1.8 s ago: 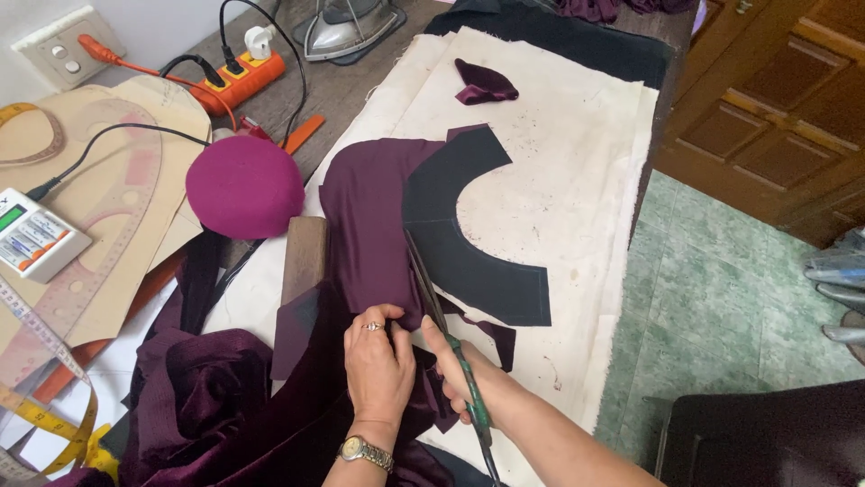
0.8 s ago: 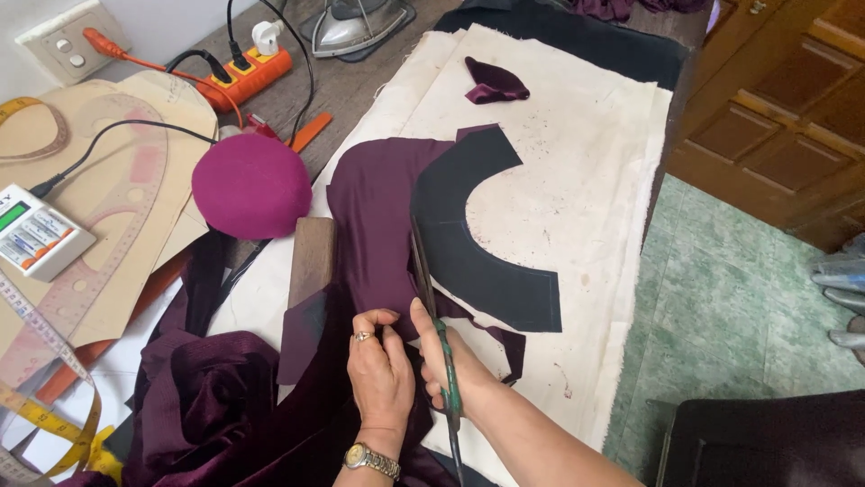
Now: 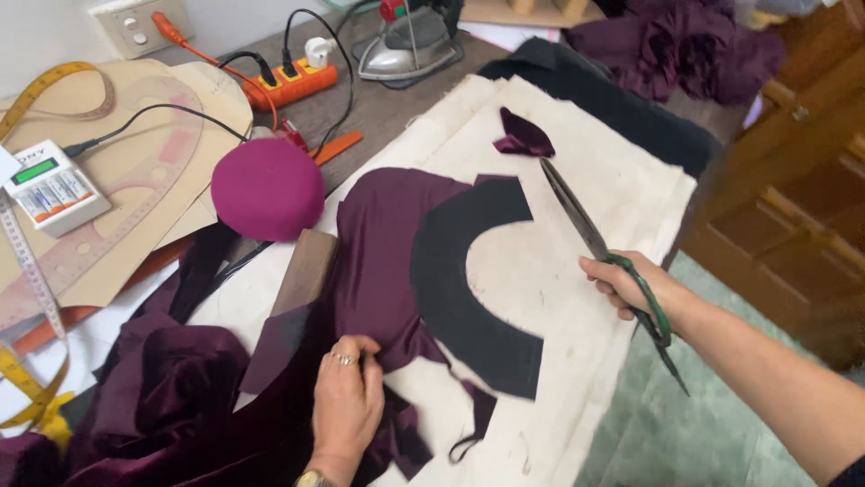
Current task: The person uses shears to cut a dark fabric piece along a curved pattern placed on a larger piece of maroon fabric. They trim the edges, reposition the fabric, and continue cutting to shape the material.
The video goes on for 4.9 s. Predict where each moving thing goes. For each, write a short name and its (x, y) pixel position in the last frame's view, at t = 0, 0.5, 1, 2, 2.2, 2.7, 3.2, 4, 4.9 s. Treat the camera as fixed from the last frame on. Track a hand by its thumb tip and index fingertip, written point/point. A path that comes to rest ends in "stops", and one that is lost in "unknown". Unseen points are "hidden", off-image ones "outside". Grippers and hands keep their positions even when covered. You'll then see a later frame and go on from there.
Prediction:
large green-handled tailor's shears: (604, 254) (577, 163) (576, 179) (574, 200) (579, 199) (584, 188) (590, 171) (588, 169) (580, 169)
curved black-backed velvet collar piece: (439, 271) (439, 271) (440, 261) (435, 283) (432, 281) (431, 284) (428, 272) (423, 281) (430, 296)
left hand: (366, 362)/(373, 355) (375, 353)/(367, 341) (518, 228)/(512, 198) (521, 221)/(504, 203) (523, 219)/(505, 202) (523, 220)/(505, 201) (522, 221)/(507, 199) (522, 219)/(507, 199) (474, 453)/(451, 441)
right hand: (576, 258)/(598, 281) (596, 185)/(590, 182) unknown

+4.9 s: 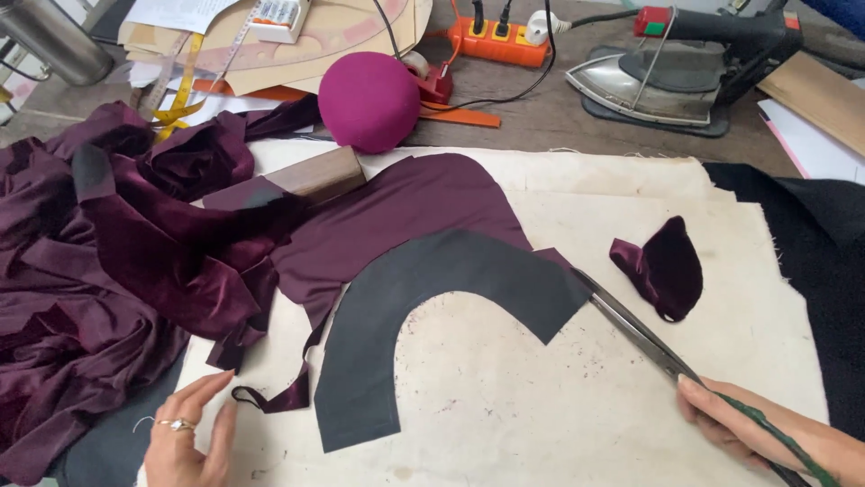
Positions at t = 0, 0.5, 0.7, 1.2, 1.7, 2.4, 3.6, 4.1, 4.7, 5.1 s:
large green-handled tailor's shears: (672, 363) (673, 364) (678, 364) (699, 352) (687, 361) (695, 364) (699, 366) (699, 360) (681, 291) (681, 291)
curved black-backed velvet collar piece: (380, 287) (380, 287) (383, 291) (461, 262) (501, 292) (510, 289) (509, 287) (506, 287) stops
left hand: (230, 405)/(227, 376) (310, 423)/(295, 423) (339, 428)/(319, 432) (558, 310)/(542, 312) (517, 296)/(511, 275) (542, 275)/(532, 262) (538, 268)/(537, 258) (544, 273)/(537, 262) (505, 262)/(505, 244) (496, 262)/(499, 249)
right hand: (677, 379)/(697, 432) (668, 383)/(656, 417) (672, 392)/(653, 396) (700, 381)/(696, 401) (692, 396)/(709, 413) (693, 389)/(718, 413) (693, 387)/(716, 412) (692, 385)/(717, 407) (619, 299)/(616, 274) (567, 287)/(565, 275)

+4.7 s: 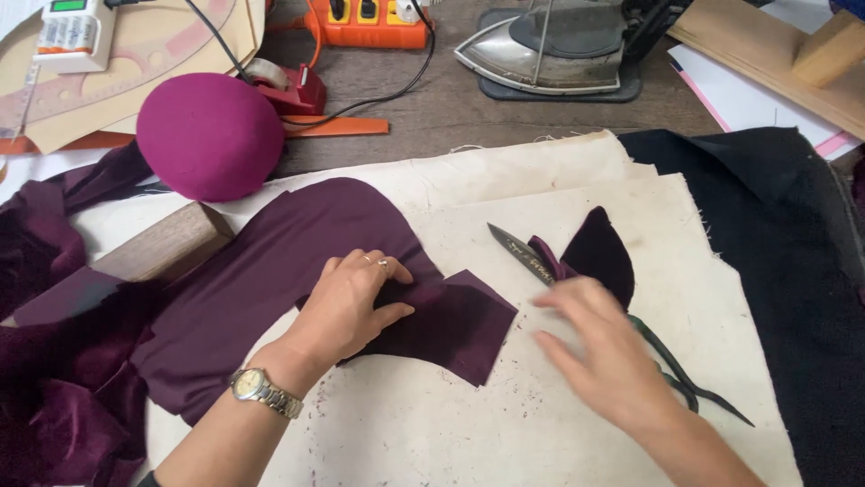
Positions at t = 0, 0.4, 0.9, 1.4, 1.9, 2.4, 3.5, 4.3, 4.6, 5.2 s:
large green-handled tailor's shears: (608, 308) (608, 308) (608, 308) (608, 308) (608, 308) (608, 308) (602, 322) (656, 368) (681, 419) (675, 429)
curved black-backed velvet collar piece: (419, 329) (414, 331) (411, 324) (413, 322) (387, 310) (386, 306) (386, 308) (378, 309) (376, 306) (372, 304)
left hand: (408, 311)/(406, 288) (393, 321)/(395, 303) (387, 314)/(388, 283) (399, 314)/(399, 285) (439, 376)/(452, 370) (441, 365)/(457, 351) (451, 362)/(460, 351) (460, 349)/(467, 321) (465, 355)/(466, 328) (474, 364)/(468, 324)
right hand: (538, 334)/(532, 303) (480, 330)/(477, 313) (489, 338)/(490, 325) (489, 337)/(494, 323) (480, 331)/(497, 327) (481, 330)/(495, 325) (643, 383)/(620, 319) (675, 393)/(659, 400) (698, 424)/(720, 477) (671, 440)/(694, 472)

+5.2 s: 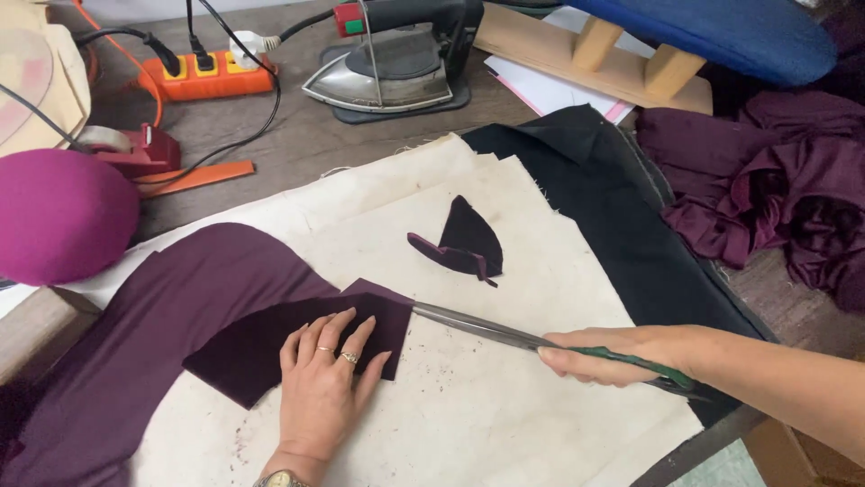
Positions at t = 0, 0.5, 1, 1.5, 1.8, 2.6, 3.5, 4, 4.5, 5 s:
large green-handled tailor's shears: (541, 344) (523, 341) (512, 339) (511, 342) (512, 343) (482, 334) (494, 296) (479, 271) (477, 276) (468, 277)
curved black-backed velvet collar piece: (281, 335) (284, 334) (283, 333) (283, 334) (276, 335) (312, 322) (258, 371) (245, 373) stops
left hand: (384, 354)/(370, 320) (385, 351)/(370, 320) (385, 350)/(369, 318) (384, 350)/(369, 318) (367, 332)/(350, 301) (332, 353)/(326, 351) outside (368, 379)/(353, 349) (372, 383)/(355, 350) (371, 387)/(351, 351)
right hand: (544, 355)/(571, 376) (530, 352)/(555, 371) (514, 354)/(529, 374) (509, 353)/(539, 373) (510, 357)/(539, 375) (479, 351)/(503, 370) (534, 314)/(507, 303) (508, 274)/(500, 274) (505, 279)/(516, 274) (488, 283)/(500, 298)

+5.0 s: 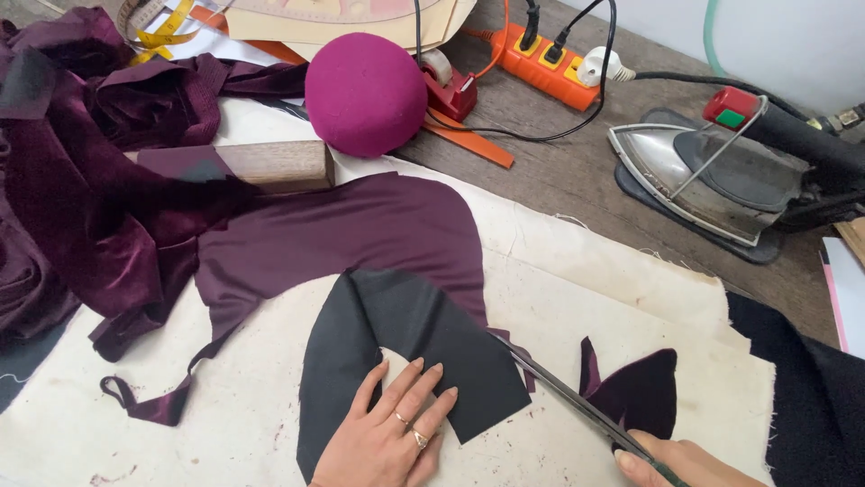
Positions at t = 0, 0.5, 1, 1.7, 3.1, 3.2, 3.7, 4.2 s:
large green-handled tailor's shears: (603, 423) (605, 429) (616, 436) (607, 437) (589, 435) (588, 435) (574, 421) (577, 414)
left hand: (442, 432)/(456, 390) (443, 437)/(458, 390) (443, 434)/(463, 391) (443, 436)/(460, 396) (444, 437)/(461, 398) (444, 437)/(461, 397) (444, 438)/(462, 397) (441, 445)/(458, 409)
right hand: (619, 452)/(613, 472) (617, 465)/(592, 444) (616, 459)/outside (607, 463)/outside (576, 453)/(603, 485) (574, 452)/(606, 486) (556, 434)/(586, 469) (564, 428)/(601, 463)

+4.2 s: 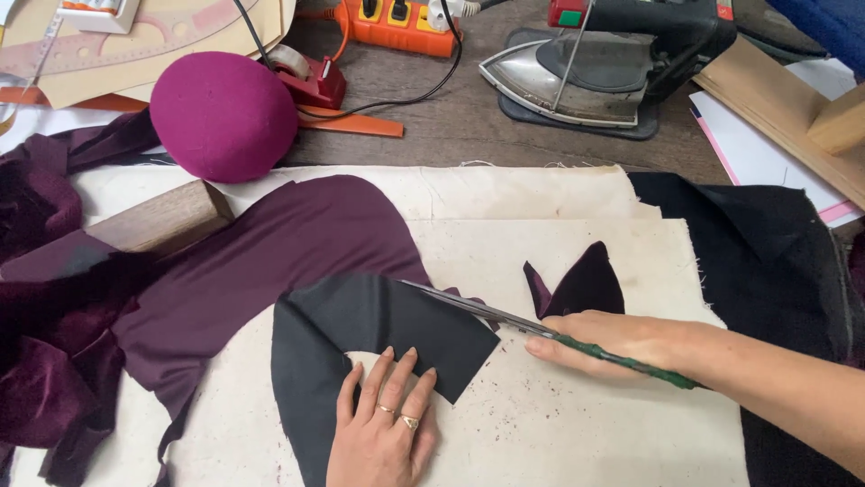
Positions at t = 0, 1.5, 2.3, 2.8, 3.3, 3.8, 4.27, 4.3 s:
large green-handled tailor's shears: (535, 329) (488, 275) (472, 267) (455, 255) (431, 243) (417, 235) (398, 235) (397, 234)
curved black-backed velvet collar piece: (330, 321) (324, 321) (315, 322) (314, 323) (309, 320) stops
left hand: (432, 410)/(434, 372) (428, 412)/(430, 379) (329, 390)/(317, 351) stops
right hand: (527, 346)/(569, 361) (485, 294)/(535, 291) (470, 284)/(515, 284) (454, 276)/(499, 268) (437, 262)/(482, 251) (431, 253)/(469, 232) (406, 252)/(448, 236) (406, 252)/(448, 237)

